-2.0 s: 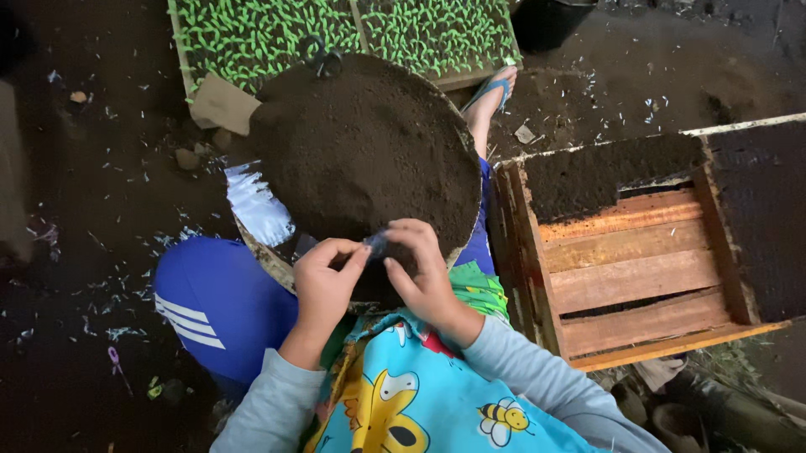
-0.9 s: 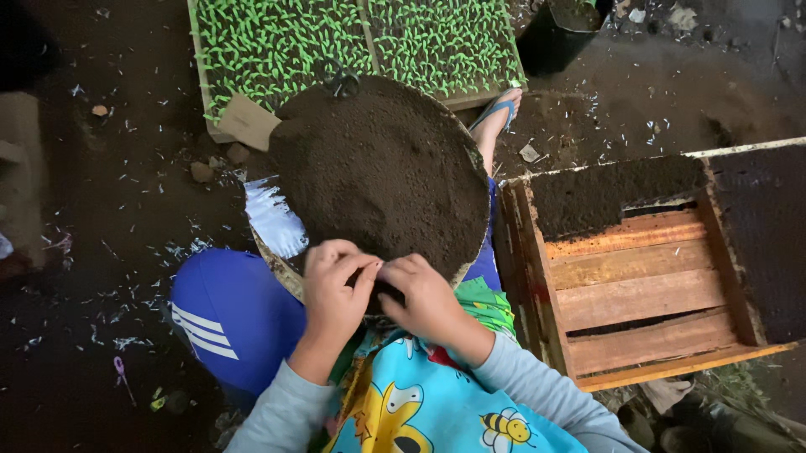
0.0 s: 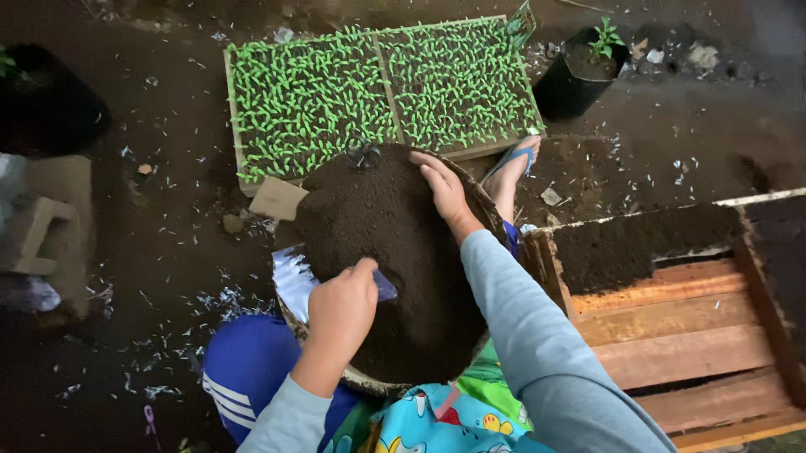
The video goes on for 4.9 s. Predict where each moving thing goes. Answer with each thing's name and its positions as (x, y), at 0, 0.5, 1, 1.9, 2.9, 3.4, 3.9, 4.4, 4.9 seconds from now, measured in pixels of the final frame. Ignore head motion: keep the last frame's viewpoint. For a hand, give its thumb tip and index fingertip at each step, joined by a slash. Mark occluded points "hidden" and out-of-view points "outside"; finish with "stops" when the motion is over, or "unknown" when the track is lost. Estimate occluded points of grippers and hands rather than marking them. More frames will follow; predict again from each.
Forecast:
small clear plastic seedling bag: (383, 286) (401, 273) (396, 288) (401, 277) (387, 275) (576, 275) (658, 263) hidden hidden
small clear plastic seedling bag: hidden hidden hidden hidden hidden hidden (313, 342) (405, 318) (398, 313)
left hand: (367, 279)/(370, 271) (393, 261)/(398, 262) (391, 282)/(390, 292) (395, 268)/(397, 265) (391, 277)/(396, 266) (334, 336)/(326, 311) (306, 339)/(306, 342) (401, 314)/(399, 305) (416, 326)/(400, 294)
right hand: (423, 168)/(411, 154) (452, 218)/(431, 218) (408, 215)/(397, 218) (424, 218)/(434, 225) (392, 295)/(387, 249) (566, 284)/(575, 263) (655, 267)/(657, 265) (541, 284)/(532, 256) (418, 314)/(415, 316)

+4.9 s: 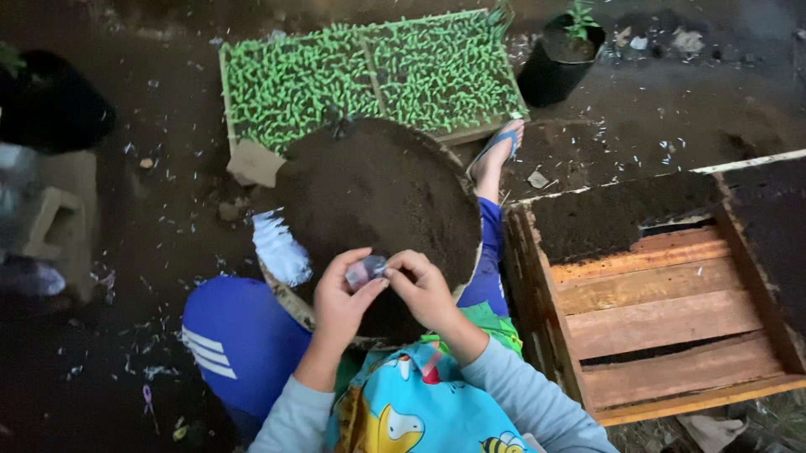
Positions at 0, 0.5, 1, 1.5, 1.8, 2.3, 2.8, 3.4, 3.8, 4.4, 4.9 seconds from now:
small clear plastic seedling bag: (368, 271) (377, 266) (379, 275) (377, 284) (379, 282) (383, 285) (387, 290) (385, 295) (387, 296) (390, 298) (378, 278)
left hand: (384, 281)/(368, 251) (381, 278)/(374, 255) (373, 274)/(373, 276) (368, 283)/(376, 311) (378, 281)/(375, 296) (378, 284)/(382, 287) (378, 294)/(378, 294) (379, 295)/(378, 297) (378, 295)/(378, 296) (381, 296)/(380, 297) (381, 280)/(372, 262)
right hand: (388, 273)/(385, 274) (395, 269)/(391, 274) (396, 281)/(392, 268) (382, 284)/(382, 297) (394, 278)/(390, 291) (395, 283)/(395, 273) (391, 299)/(391, 285) (395, 305)/(391, 291) (396, 310)/(396, 296) (393, 319)/(393, 306) (388, 310)/(388, 290)

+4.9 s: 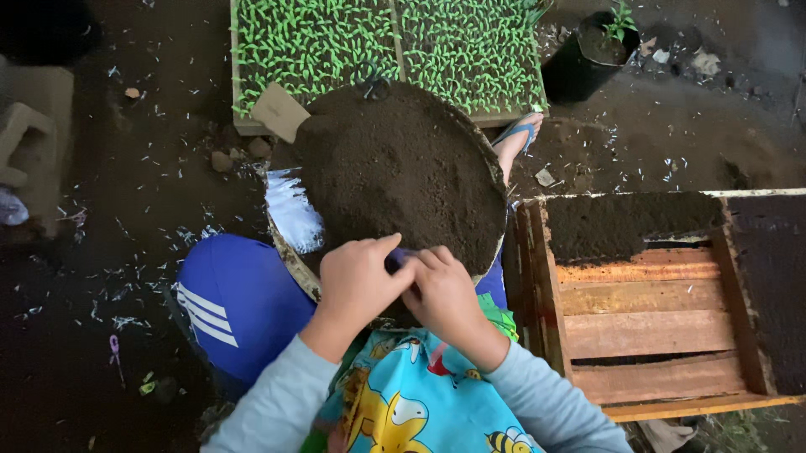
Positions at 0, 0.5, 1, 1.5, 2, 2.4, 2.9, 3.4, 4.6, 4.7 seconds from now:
small clear plastic seedling bag: (401, 258) (387, 220) (396, 213) (390, 206) (389, 210) (391, 211) (417, 231) (665, 244) hidden hidden
small clear plastic seedling bag: hidden hidden hidden hidden hidden hidden hidden hidden (321, 254) (348, 274)
left hand: (408, 261)/(397, 241) (369, 212)/(367, 222) (385, 194)/(387, 200) (385, 202)/(379, 217) (389, 201)/(391, 203) (389, 208)/(390, 202) (415, 232)/(425, 221) (365, 233)/(367, 201) (283, 224)/(289, 199) (288, 225)/(295, 201)
right hand: (404, 291)/(406, 271) (452, 253)/(475, 226) (468, 121)/(439, 125) (406, 131)/(402, 145) (404, 187)/(409, 174) (449, 150)/(432, 146) (427, 241)/(432, 206) (652, 247)/(663, 238) (341, 290)/(328, 274) (364, 301)/(354, 282)

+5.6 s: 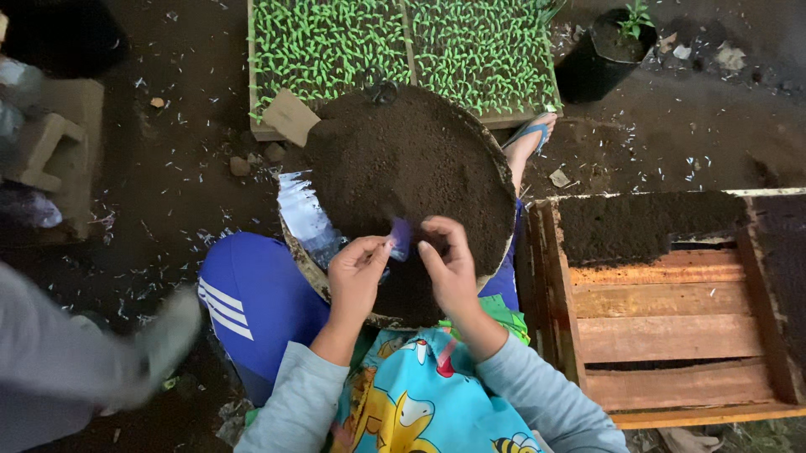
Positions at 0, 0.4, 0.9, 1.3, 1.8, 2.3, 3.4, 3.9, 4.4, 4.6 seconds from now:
small clear plastic seedling bag: (399, 238) (389, 253) (379, 277) (373, 257) (384, 212) (390, 194) (383, 194) (377, 193) (384, 199) (426, 211)
left hand: (389, 245)/(390, 244) (381, 265)/(378, 263) (378, 274)/(376, 277) (387, 268)/(369, 243) (368, 201)/(365, 209) (379, 174)/(382, 175) (382, 190)/(387, 183) (378, 191)/(380, 186) (384, 197)/(391, 190) (373, 208)/(369, 190)
right hand: (422, 244)/(425, 227) (399, 265)/(388, 255) (384, 293)/(383, 279) (381, 290)/(391, 265) (464, 250)/(492, 230) (466, 143)/(442, 137) (406, 180)/(411, 164) (413, 134)/(404, 136) (386, 222)/(383, 177) (417, 224)/(420, 191)

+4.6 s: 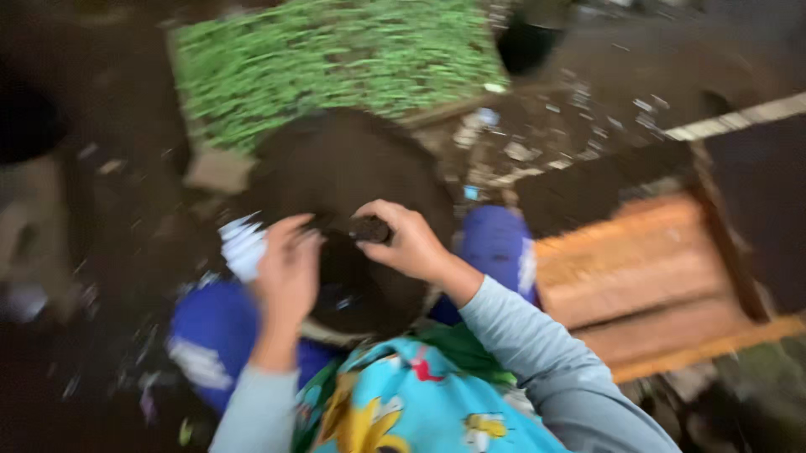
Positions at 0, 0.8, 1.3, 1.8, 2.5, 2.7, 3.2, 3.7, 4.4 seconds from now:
small clear plastic seedling bag: (369, 229) (628, 199) hidden hidden hidden hidden hidden hidden hidden
small clear plastic seedling bag: (343, 301) (356, 264) (365, 242) (335, 265) (341, 272) (343, 276) (336, 289) (273, 252) (325, 237)
left hand: (317, 238)/(310, 222) (294, 286)/(291, 281) (348, 254)/(346, 244) (335, 268)/(323, 251) (343, 268)/(342, 269) (344, 275)/(340, 273) (338, 278)/(337, 274) (264, 254)/(265, 251) (312, 232)/(310, 226)
right hand: (363, 243)/(359, 211) (625, 202)/(630, 199) (566, 179)/(572, 159) (345, 256)/(343, 257) (350, 262)/(344, 261) (348, 268)/(340, 271) (341, 310)/(336, 301) (313, 276)/(287, 245) (390, 198)/(386, 185)

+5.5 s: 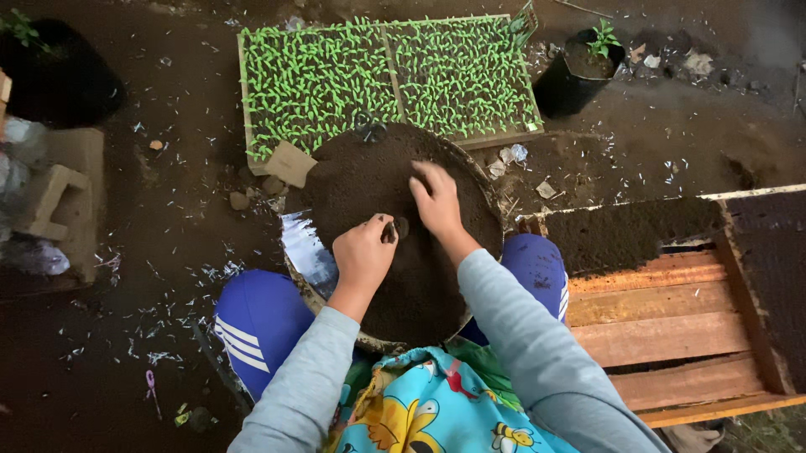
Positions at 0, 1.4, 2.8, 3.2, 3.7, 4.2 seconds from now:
small clear plastic seedling bag: (394, 229) (471, 245) hidden hidden hidden hidden
small clear plastic seedling bag: hidden hidden hidden (340, 293) (406, 253) (414, 266)
left hand: (386, 227)/(387, 222) (422, 241)/(423, 222) (317, 259)/(331, 235) (300, 266)/(307, 243) (379, 264)/(380, 245) (403, 265)/(408, 257)
right hand: (411, 182)/(408, 168) (467, 258)/(467, 230) (444, 255)/(432, 229) (357, 320)/(345, 304) (414, 254)/(413, 250) (420, 255)/(417, 252)

